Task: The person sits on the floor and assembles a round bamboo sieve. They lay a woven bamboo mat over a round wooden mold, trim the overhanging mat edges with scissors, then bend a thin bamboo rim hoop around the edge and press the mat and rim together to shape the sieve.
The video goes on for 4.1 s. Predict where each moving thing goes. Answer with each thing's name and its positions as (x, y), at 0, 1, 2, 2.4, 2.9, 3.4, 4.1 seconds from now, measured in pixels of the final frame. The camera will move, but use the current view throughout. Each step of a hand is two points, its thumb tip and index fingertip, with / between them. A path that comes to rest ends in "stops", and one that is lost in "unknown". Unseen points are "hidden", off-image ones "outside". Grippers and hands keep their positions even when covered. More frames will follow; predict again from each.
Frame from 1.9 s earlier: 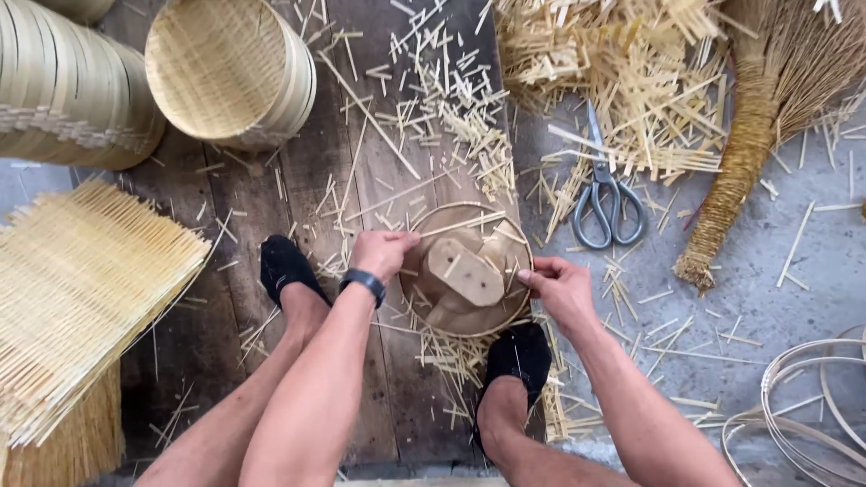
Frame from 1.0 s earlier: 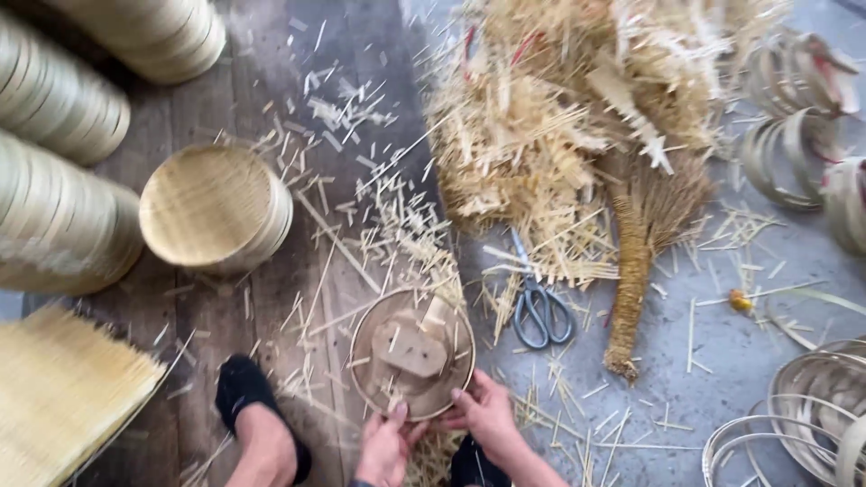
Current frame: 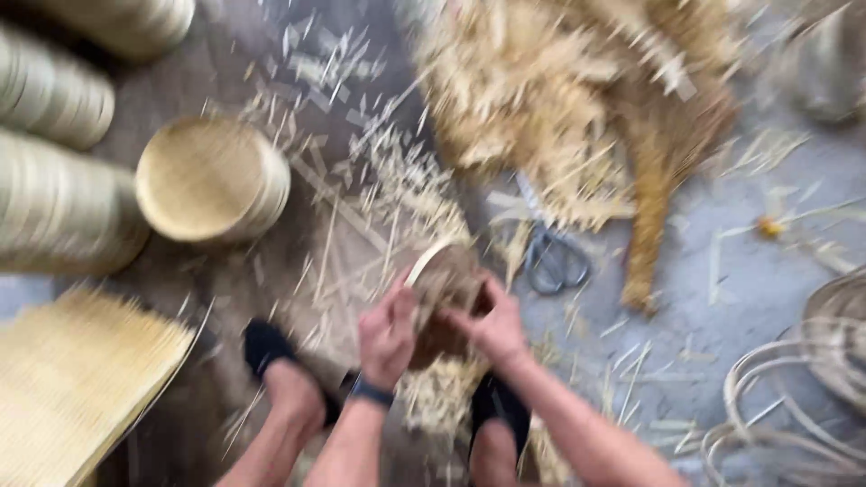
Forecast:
round wooden mold: (444, 300) (463, 301) (425, 314) (342, 324) (350, 329) (282, 352) hidden
round woven bamboo sieve: (426, 287) (389, 289) (204, 159) stops
woven bamboo mat: (74, 379) (74, 379) (74, 379) (74, 379) outside outside (334, 315)
left hand: (406, 290)/(406, 269) (451, 283)/(421, 258) (216, 220)/(200, 195) (357, 294)/(359, 283) (118, 392)/(109, 388) (115, 340)/(112, 333) (336, 313)/(330, 304)
right hand: (442, 311)/(462, 274) (529, 305)/(526, 269) (525, 306)/(523, 269) (461, 278)/(442, 275) (463, 300)/(455, 293) (494, 271)/(469, 271) (454, 297)/(454, 284)

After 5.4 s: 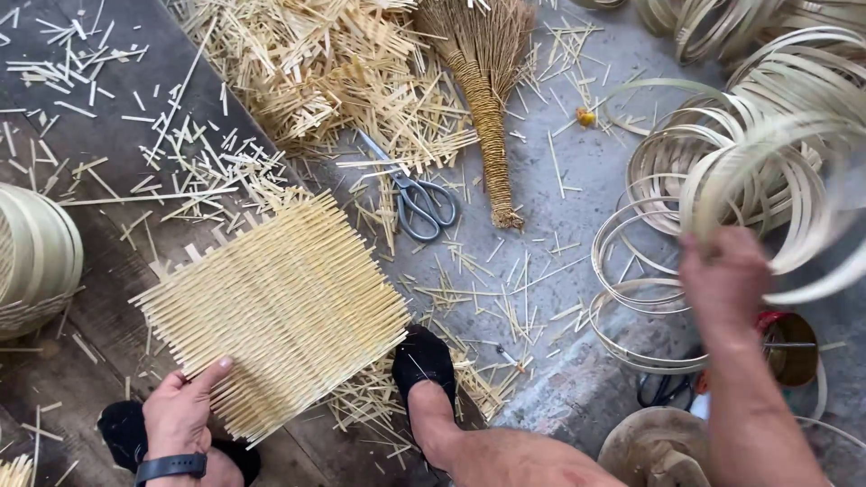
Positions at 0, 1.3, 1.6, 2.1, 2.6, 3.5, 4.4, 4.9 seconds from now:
thin bamboo rim hoop: hidden (551, 201) (545, 201) (573, 167) (347, 259) (246, 300) (268, 307) (294, 300)
pair of bamboo hoops: hidden (579, 187) (571, 184) (558, 177) (481, 193) stops
bundle of bamboo hoops: (778, 210) (733, 213) (733, 213) (733, 213) hidden hidden hidden hidden
left hand: (224, 362)/(213, 359) (172, 373)/(92, 401) (176, 377)/(105, 398) (163, 366)/(101, 380) (227, 262)/(245, 226) (129, 343)/(162, 333) (205, 346)/(195, 346) (228, 337)/(220, 337)
right hand: (686, 242)/(693, 247) (540, 252)/(539, 244) (545, 248)/(539, 246) (585, 199)/(575, 200) (364, 142)/(369, 184) (299, 241)/(298, 233) (315, 260)/(317, 251) (337, 257)/(341, 242)

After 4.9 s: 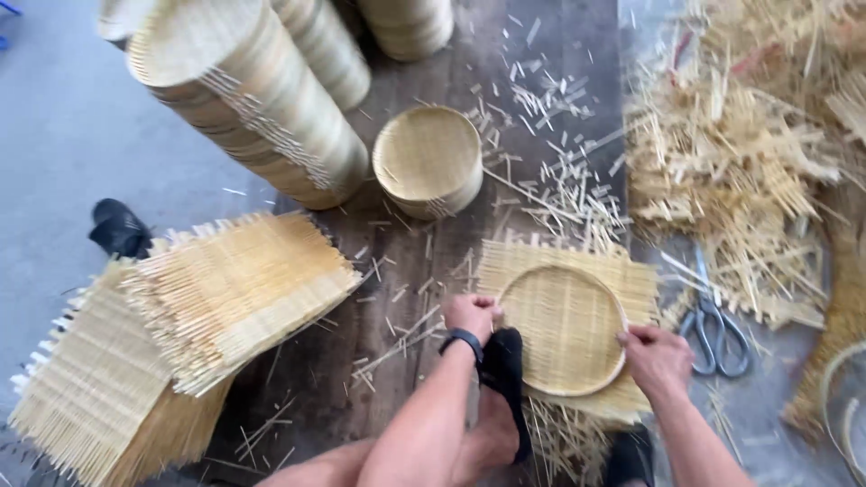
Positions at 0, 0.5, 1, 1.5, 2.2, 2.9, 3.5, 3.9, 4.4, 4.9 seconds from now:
woven bamboo mat: (566, 329) (566, 329) (590, 323) (587, 322) (581, 330) (574, 334) (573, 334) (593, 297) (564, 345) (568, 347)
thin bamboo rim hoop: (560, 330) (561, 339) (580, 335) (577, 330) (580, 334) (574, 334) (573, 334) (593, 295) (556, 339) (562, 344)
left hand: (499, 309)/(494, 304) (497, 317)/(491, 311) (584, 283)/(582, 272) (576, 268)/(578, 268) (579, 278)/(576, 281) (581, 274)/(570, 285) (558, 271)/(544, 291) (607, 292)/(564, 278) (540, 377)/(532, 332) (583, 366)/(567, 305)
right hand: (623, 334)/(632, 327) (629, 348)/(636, 343) (526, 394)/(542, 335) (535, 363)/(537, 336) (590, 297)/(595, 274) (608, 277)/(613, 291) (613, 285)/(614, 313) (795, 310)/(804, 319) unknown

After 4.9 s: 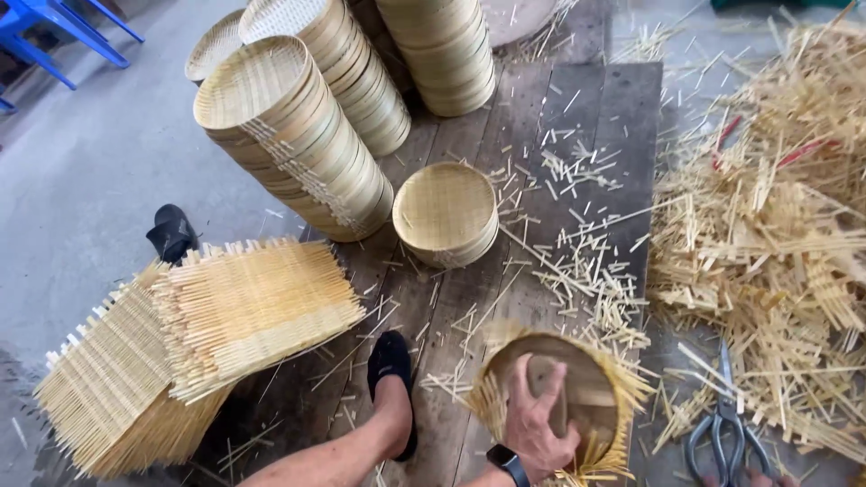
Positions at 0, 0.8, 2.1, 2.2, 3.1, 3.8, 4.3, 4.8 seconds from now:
round wooden mold: (555, 396) (558, 398) (547, 392) (545, 393) (546, 385) (549, 391) (545, 390) (542, 383)
woven bamboo mat: (558, 403) (555, 406) (540, 393) (537, 394) (543, 387) (545, 387) (542, 386) (542, 380)
thin bamboo rim hoop: (552, 399) (552, 400) (543, 390) (540, 391) (546, 385) (549, 391) (545, 390) (542, 383)
large metal scissors: (725, 422) (711, 476) (662, 373) (650, 382) (657, 380) (657, 379) (644, 376) (657, 374)
left hand: (572, 425)/(561, 360) (543, 418)/(573, 372) (544, 415)/(568, 377) (533, 411)/(565, 379) (568, 418)/(543, 348) (546, 417)/(570, 362) (540, 415)/(556, 354) (523, 405)/(565, 368)
right hand: (701, 458)/(739, 458) outside (619, 403)/(654, 406) (640, 411)/(658, 424) (637, 417)/(654, 417) (625, 427)/(655, 413) (629, 421)/(645, 424) (641, 416)/(654, 415)

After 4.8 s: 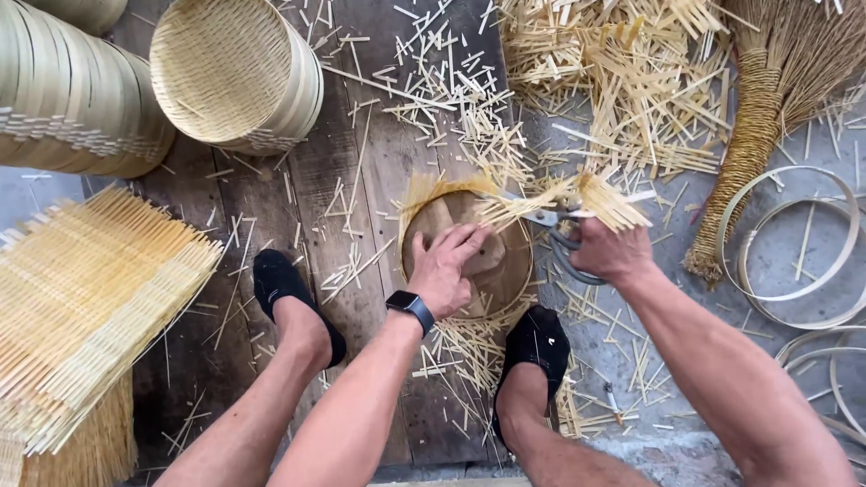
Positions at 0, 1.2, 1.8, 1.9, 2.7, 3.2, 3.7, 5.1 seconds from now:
round wooden mold: (468, 253) (467, 265) (468, 271) (472, 274) (468, 268) (449, 254) (455, 255) (498, 264)
woven bamboo mat: (467, 250) (466, 264) (467, 272) (472, 275) (467, 268) (449, 255) (457, 255) (502, 269)
thin bamboo rim hoop: (468, 253) (466, 264) (467, 272) (472, 275) (467, 268) (449, 255) (457, 255) (502, 269)
large metal scissors: (552, 222) (540, 220) (556, 242) (554, 242) (577, 226) (645, 330) (645, 198) (574, 218)
left hand: (457, 283)/(487, 228) (500, 301)/(493, 291) (481, 295)/(469, 228) (482, 299)/(480, 233) (477, 297)/(497, 248) (476, 260)/(421, 222) (415, 204)/(406, 198) (433, 262)/(431, 263)
right hand: (580, 236)/(592, 229) (581, 242)/(582, 227) (581, 263)/(592, 246) (570, 271)/(587, 240) (594, 242)/(607, 243) (654, 356)/(671, 354) (626, 241)/(659, 219) (565, 275)/(554, 270)

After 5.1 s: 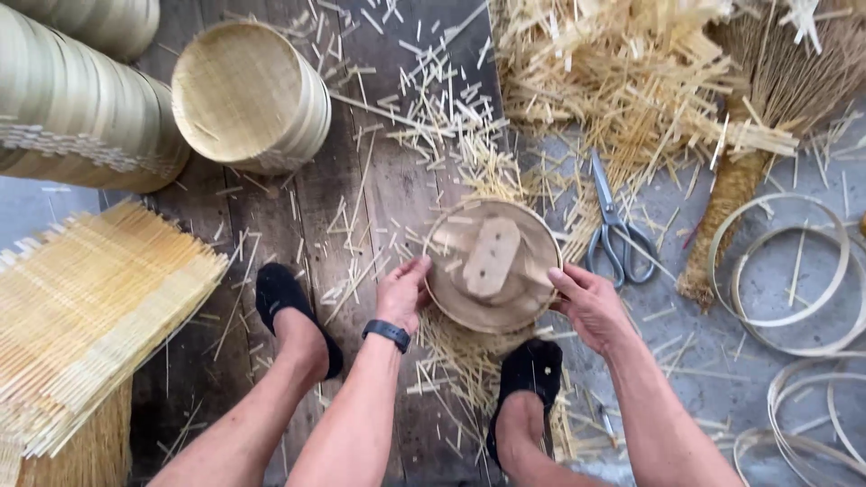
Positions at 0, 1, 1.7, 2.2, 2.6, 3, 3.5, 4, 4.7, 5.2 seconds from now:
round wooden mold: (491, 262) (471, 257) (574, 252) (473, 252) (483, 255) (471, 251) (436, 255) (436, 255) (436, 255) hidden
woven bamboo mat: (491, 265) (449, 248) (418, 238) (224, 65) (223, 72) (191, 78) (191, 78) (191, 78) (191, 78) hidden
woven bamboo mat: (95, 314) (95, 314) (95, 314) (95, 314) (95, 314) (95, 314) (61, 261) (122, 299) outside (456, 259)
thin bamboo rim hoop: (491, 265) (460, 251) (418, 238) (224, 65) (223, 72) (191, 78) (191, 78) (191, 78) (191, 78) hidden
left hand: (428, 262)/(426, 262) (423, 248)/(424, 222) (455, 297)/(463, 271) (277, 142)/(285, 129) (274, 138)/(277, 125) (203, 300)/(146, 242) (50, 282)/(62, 286) (171, 365)/(111, 317) outside (406, 351)/(430, 318)
right hand: (555, 271)/(546, 267) (469, 285)/(480, 236) (600, 279)/(599, 246) (549, 259)/(514, 253) (559, 272)/(528, 265) (525, 295)/(519, 311) (522, 289)/(508, 289) (530, 288)/(517, 292) (528, 284)/(516, 288) (520, 252)/(516, 245)

